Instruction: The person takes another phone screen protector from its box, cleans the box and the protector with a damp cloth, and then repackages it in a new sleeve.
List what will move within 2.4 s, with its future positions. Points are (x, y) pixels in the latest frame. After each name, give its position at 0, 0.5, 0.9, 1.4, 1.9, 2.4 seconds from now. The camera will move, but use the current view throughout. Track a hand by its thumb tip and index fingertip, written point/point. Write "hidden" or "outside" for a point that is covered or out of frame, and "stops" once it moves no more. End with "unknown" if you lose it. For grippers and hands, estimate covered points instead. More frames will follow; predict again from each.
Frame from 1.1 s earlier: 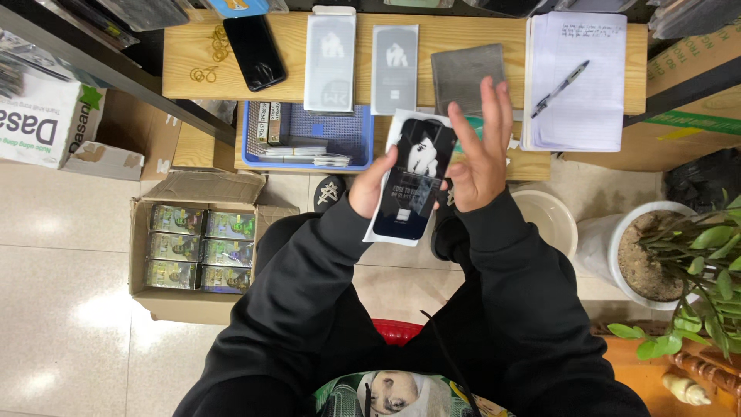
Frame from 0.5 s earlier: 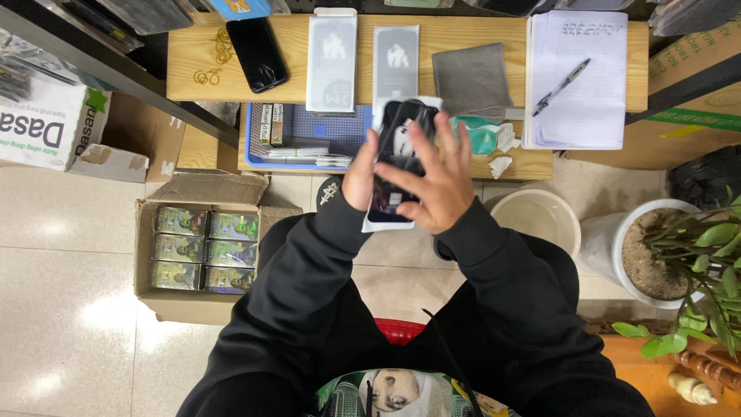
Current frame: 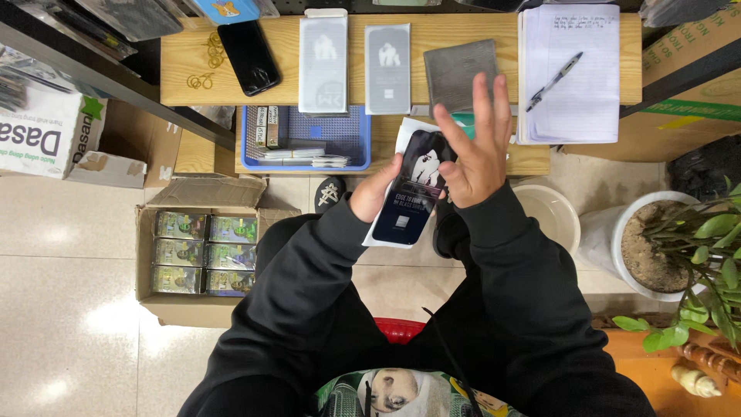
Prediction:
black gorilla-print screen protector with white sleeve: (412, 185) (359, 133) (407, 172) (409, 178) (404, 171) (400, 163)
left hand: (398, 160)/(439, 183) (325, 114)/(382, 110) (383, 135)/(405, 142) (389, 146)/(425, 142) (386, 143)/(414, 136) (376, 141)/(406, 135)
right hand: (448, 174)/(437, 112) (370, 243)/(343, 201) (410, 197)/(386, 147) (426, 171)/(421, 112) (427, 164)/(425, 109) (438, 170)/(435, 107)

